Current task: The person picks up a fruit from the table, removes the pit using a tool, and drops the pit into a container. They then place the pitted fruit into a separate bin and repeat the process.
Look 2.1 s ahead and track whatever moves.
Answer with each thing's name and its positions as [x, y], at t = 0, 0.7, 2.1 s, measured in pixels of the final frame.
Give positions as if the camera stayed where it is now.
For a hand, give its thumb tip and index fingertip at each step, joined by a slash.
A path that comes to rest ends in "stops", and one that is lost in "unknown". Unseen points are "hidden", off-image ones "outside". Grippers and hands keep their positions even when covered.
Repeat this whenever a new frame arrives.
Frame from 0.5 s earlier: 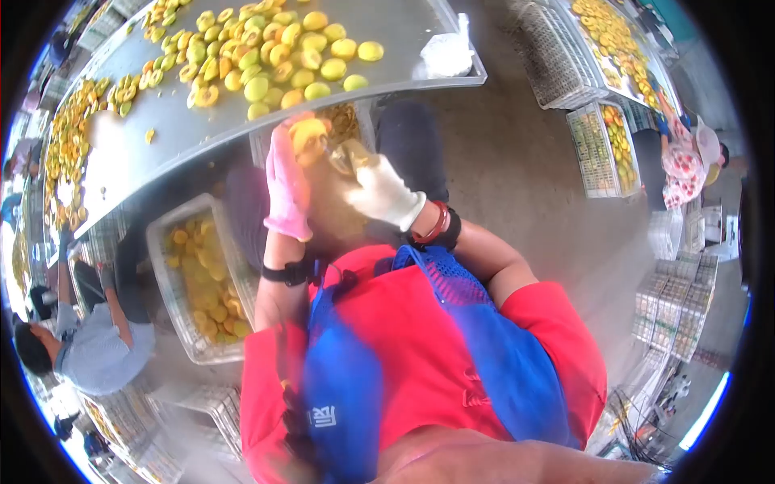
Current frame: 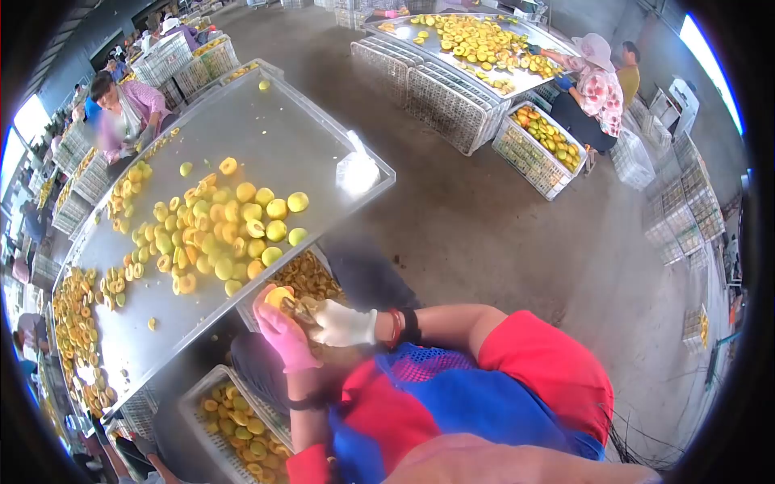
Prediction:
yellow peach half: [279, 296] [280, 309] [293, 303]
metal pitting tool: [303, 313] [308, 315] [312, 282]
left hand: [262, 307]/[271, 287] [272, 306]/[276, 291] [292, 314]/[279, 285]
right hand: [306, 331]/[296, 310] [310, 333]/[300, 317] [301, 301]/[296, 286]

